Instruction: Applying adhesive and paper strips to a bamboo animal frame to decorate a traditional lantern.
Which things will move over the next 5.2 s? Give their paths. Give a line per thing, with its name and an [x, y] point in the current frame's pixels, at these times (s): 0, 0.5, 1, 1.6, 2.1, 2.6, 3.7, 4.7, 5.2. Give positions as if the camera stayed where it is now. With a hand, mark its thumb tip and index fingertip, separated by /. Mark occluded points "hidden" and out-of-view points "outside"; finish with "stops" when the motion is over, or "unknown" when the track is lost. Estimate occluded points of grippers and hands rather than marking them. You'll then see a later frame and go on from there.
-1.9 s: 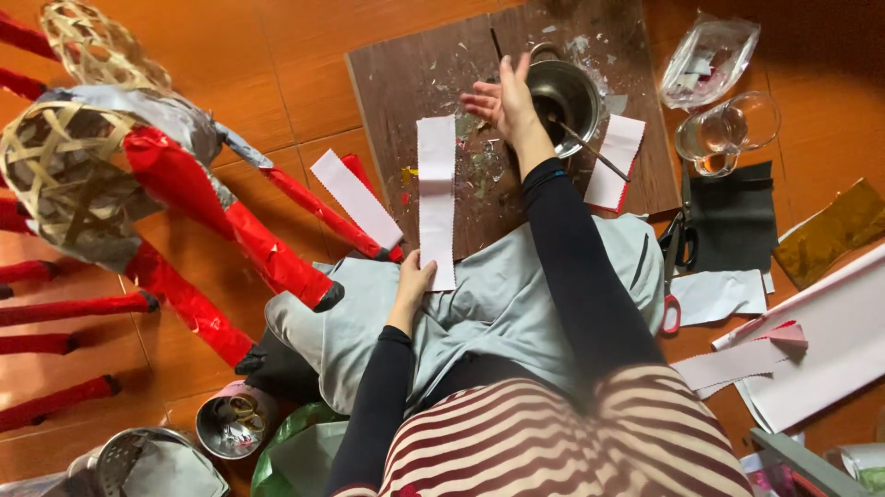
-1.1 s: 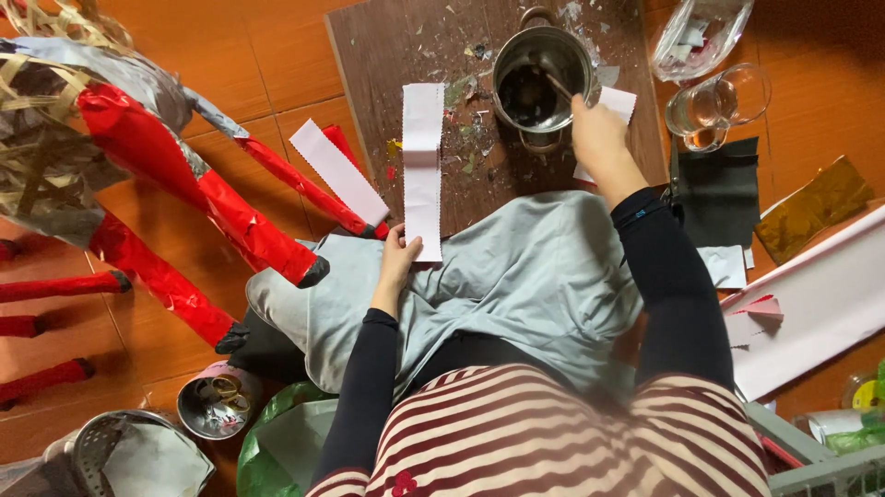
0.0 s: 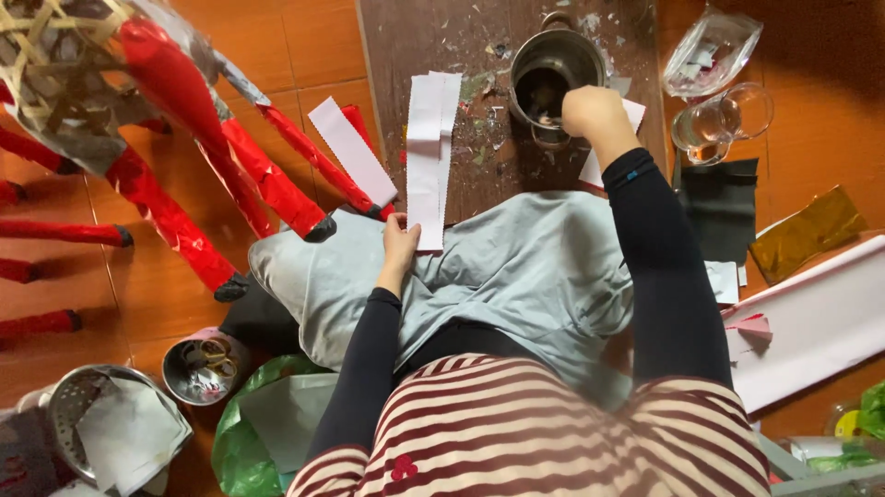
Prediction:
glue brush with split wooden handle: [550, 119] [542, 123] [511, 207] [422, 110] [444, 253] [461, 254] hidden [553, 139] [553, 139]
red paper strip with white back: [425, 163] [427, 161] [436, 154] [431, 154] [442, 167] [431, 169] [419, 157] [406, 169] [334, 282]
left hand: [418, 223]/[407, 214] [417, 218]/[410, 216] [436, 212]/[430, 201] [436, 219]/[443, 211] [438, 223]/[447, 219] [418, 212]/[435, 208] [440, 223]/[444, 223] [405, 186]/[435, 176] [220, 305]/[226, 263]
right hand: [579, 111]/[579, 111] [569, 134]/[567, 136] [513, 211]/[507, 196] [455, 147]/[443, 119] [490, 299]/[475, 272] [503, 299]/[491, 275] [453, 149]/[452, 132] [439, 197]/[436, 192] [482, 277]/[475, 274]

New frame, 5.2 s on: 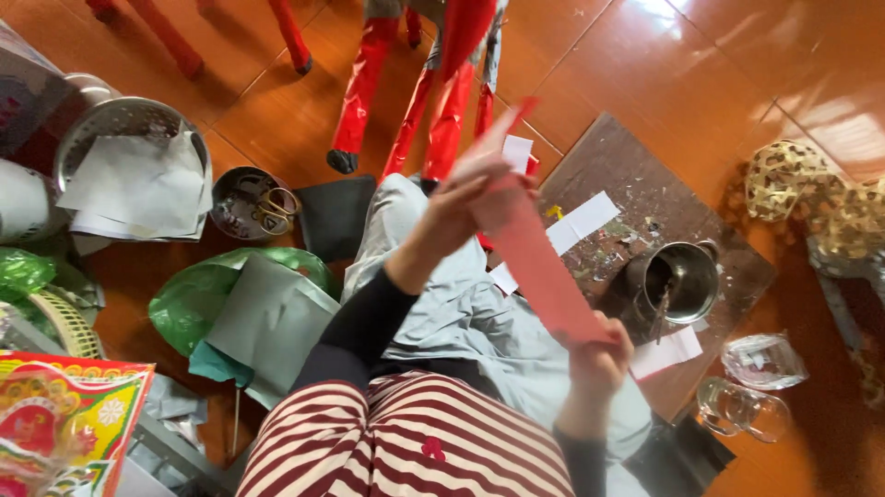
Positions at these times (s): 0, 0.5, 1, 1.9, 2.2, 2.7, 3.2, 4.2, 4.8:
red paper strip with white back: [523, 246] [415, 263] [455, 78] [532, 60] [526, 63] [525, 52] [505, 72] [464, 11] [450, 11]
left hand: [478, 181]/[510, 165] [338, 228]/[343, 225] [377, 54]/[378, 51] [468, 9]/[469, 16] [472, 11]/[462, 29] [505, 64]/[492, 31] [472, 54]/[477, 41] [436, 2]/[435, 16] outside/[438, 2]
right hand: [590, 344]/[590, 338] [478, 288]/[478, 287] [567, 34]/[559, 34] [583, 49]/[580, 47] [586, 51]/[576, 46] [569, 53]/[560, 40] [557, 78]/[550, 70] [475, 58]/[500, 17] [482, 35]/[472, 32]

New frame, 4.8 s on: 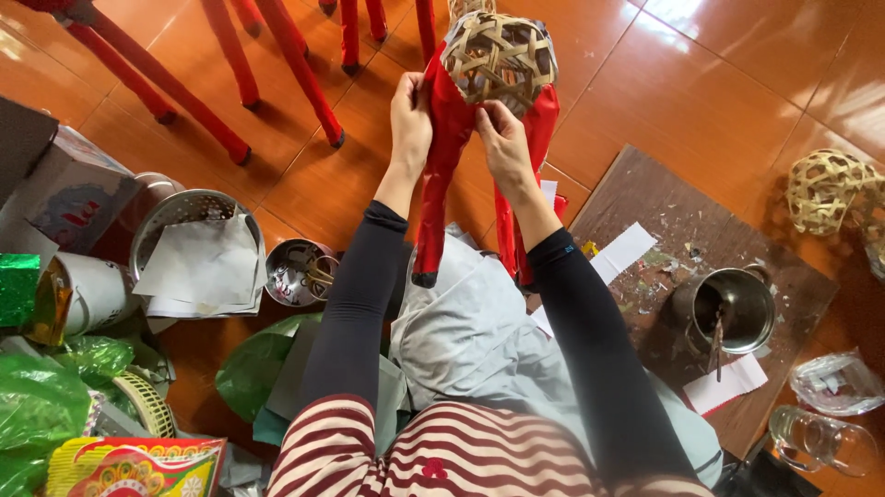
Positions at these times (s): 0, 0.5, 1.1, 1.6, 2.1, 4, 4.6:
red paper strip with white back: [445, 97] [441, 105] [446, 113] stops
bamboo animal frame with red legs: [498, 76] [498, 76] [498, 76] [498, 76] [505, 93] [486, 115] [482, 118]
left hand: [424, 80]/[434, 85] [398, 61]/[412, 58] [432, 72]/[443, 89] [417, 145]/[419, 123] [456, 172]/[437, 139] [451, 236]/[418, 192] [444, 195]/[407, 160]
right hand: [477, 108]/[467, 106] [471, 113]/[460, 115] [471, 118]/[463, 121] [479, 118]/[472, 118] [475, 133]/[427, 110] unknown

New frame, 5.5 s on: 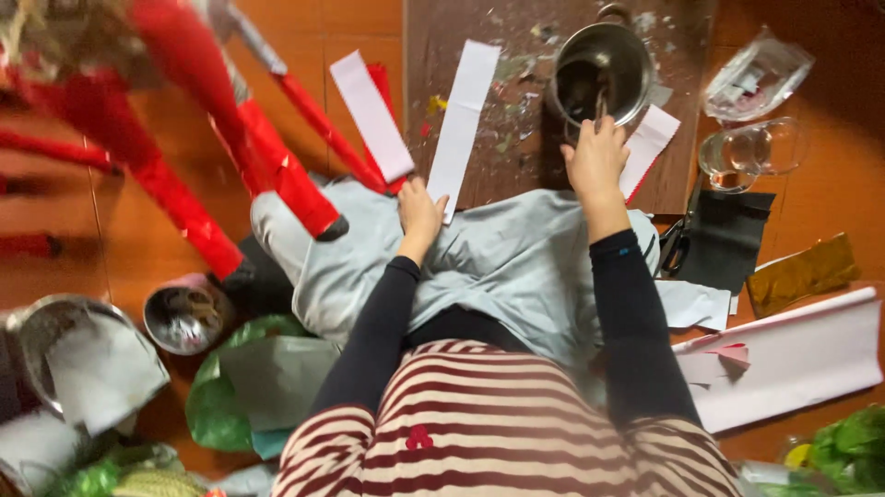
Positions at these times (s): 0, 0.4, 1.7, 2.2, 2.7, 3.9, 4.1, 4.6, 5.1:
glue brush with split wooden handle: [602, 110] [592, 93] [447, 165] [463, 246] [470, 164] [570, 96] [587, 84] [611, 118] [611, 118]
red paper strip with white back: [462, 131] [465, 128] [443, 137] [446, 157] [442, 144] [435, 136] [432, 134] [473, 119] [473, 108]
left hand: [448, 198]/[425, 180] [441, 195]/[427, 188] [433, 201]/[444, 200] [432, 202]/[448, 203] [426, 202]/[448, 204] [436, 193]/[448, 188] [440, 189]/[451, 184] [462, 150]/[475, 139] [457, 158]/[466, 121]
right hand: [572, 136]/[589, 119] [608, 112]/[610, 105] [478, 216]/[471, 183] [495, 296]/[485, 269] [494, 219]/[491, 193] [484, 120]/[483, 98] [569, 99]/[561, 98] [547, 159]/[509, 149] [488, 144]/[483, 133]

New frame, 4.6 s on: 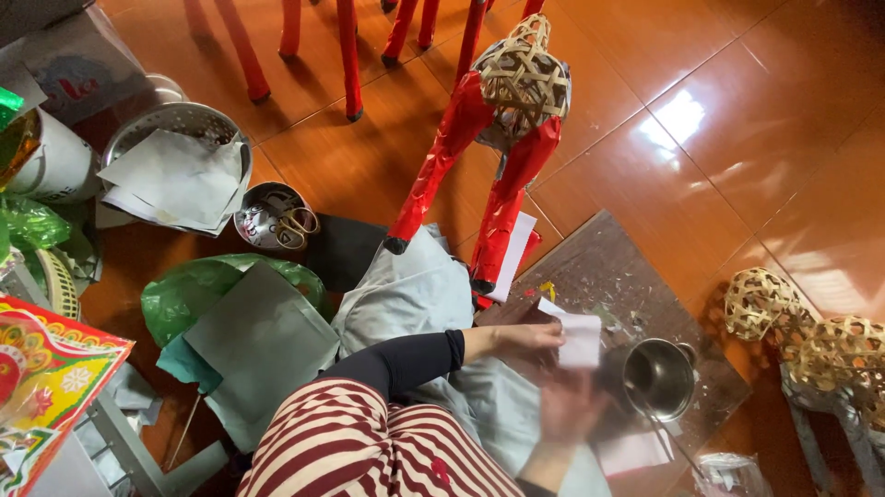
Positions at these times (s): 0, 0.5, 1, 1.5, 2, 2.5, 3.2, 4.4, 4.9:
red paper strip with white back: [469, 105] [469, 105] [469, 105] [508, 142] [501, 134] stops
red paper strip with white back: [577, 337] [594, 331] [632, 388] [601, 342] [547, 252] [570, 234] [522, 195] [545, 184] [549, 173]
bamboo animal frame with red legs: [521, 97] [521, 97] [534, 109] [571, 139] [568, 129] stops
left hand: [566, 342]/[572, 346] [573, 340]/[589, 332] [503, 234]/[511, 238] [510, 285]/[511, 247] [501, 229]/[537, 267] [514, 198]/[530, 198] [527, 217]/[537, 217] [543, 214]/[553, 176] [536, 214]/[565, 175]
right hand: [611, 399]/[595, 370] [598, 353]/[600, 345] [651, 400]/[663, 388] [620, 343]/[625, 326] [557, 257]/[555, 246] [588, 237]/[580, 220] [545, 190]/[542, 193] [549, 223]/[551, 204] [563, 187]/[554, 186]

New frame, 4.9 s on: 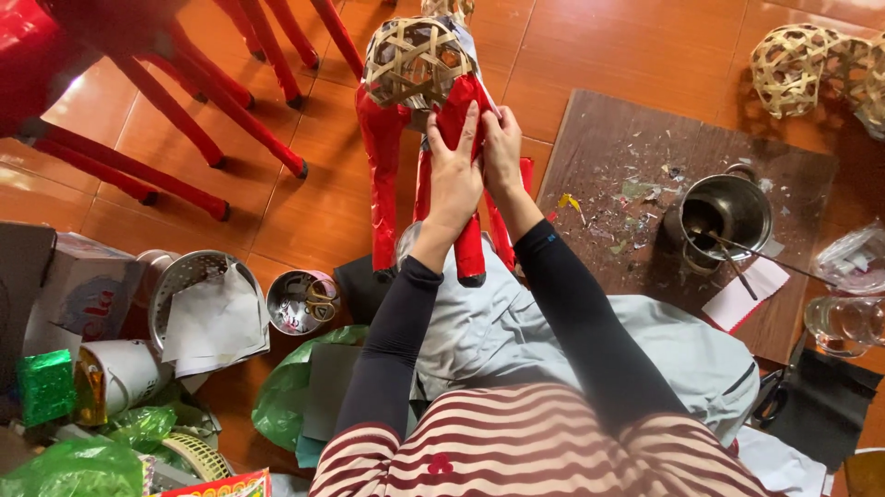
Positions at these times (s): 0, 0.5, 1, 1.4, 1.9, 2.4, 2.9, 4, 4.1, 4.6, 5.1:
red paper strip with white back: [382, 116] [382, 116] [382, 116] [382, 116] [359, 110] [388, 112] [372, 124] [407, 111] stops
red paper strip with white back: [466, 105] [468, 106] [464, 104] [449, 121] [439, 113] [465, 109] [442, 121] [474, 120] stops
red paper strip with white back: [505, 201] [505, 201] [505, 201] [505, 201] [505, 201] [505, 201] [505, 201] [505, 201] [505, 201] [501, 218] [556, 254]
bamboo animal frame with red legs: [420, 75] [420, 75] [407, 75] [389, 84] [396, 72] [426, 82] [409, 106] [400, 145] stops
left hand: [479, 157]/[474, 105] [482, 160]/[474, 104] [478, 158]/[469, 105] [478, 166]/[441, 108] [491, 204]/[454, 160] [411, 266]/[426, 254] [413, 239]/[364, 195] [496, 307]/[498, 298] [494, 311]/[496, 301] [502, 295]/[509, 263] [530, 286]/[531, 276]
right hand: [489, 107]/[481, 112] [499, 91]/[498, 98] [482, 70]/[478, 84] [456, 80]/[467, 55] [428, 109]/[441, 23] [488, 183]/[532, 123] [451, 272]/[475, 210] [523, 286]/[519, 291] [520, 273]/[519, 270] [516, 259]/[520, 257] [651, 262]/[679, 224]

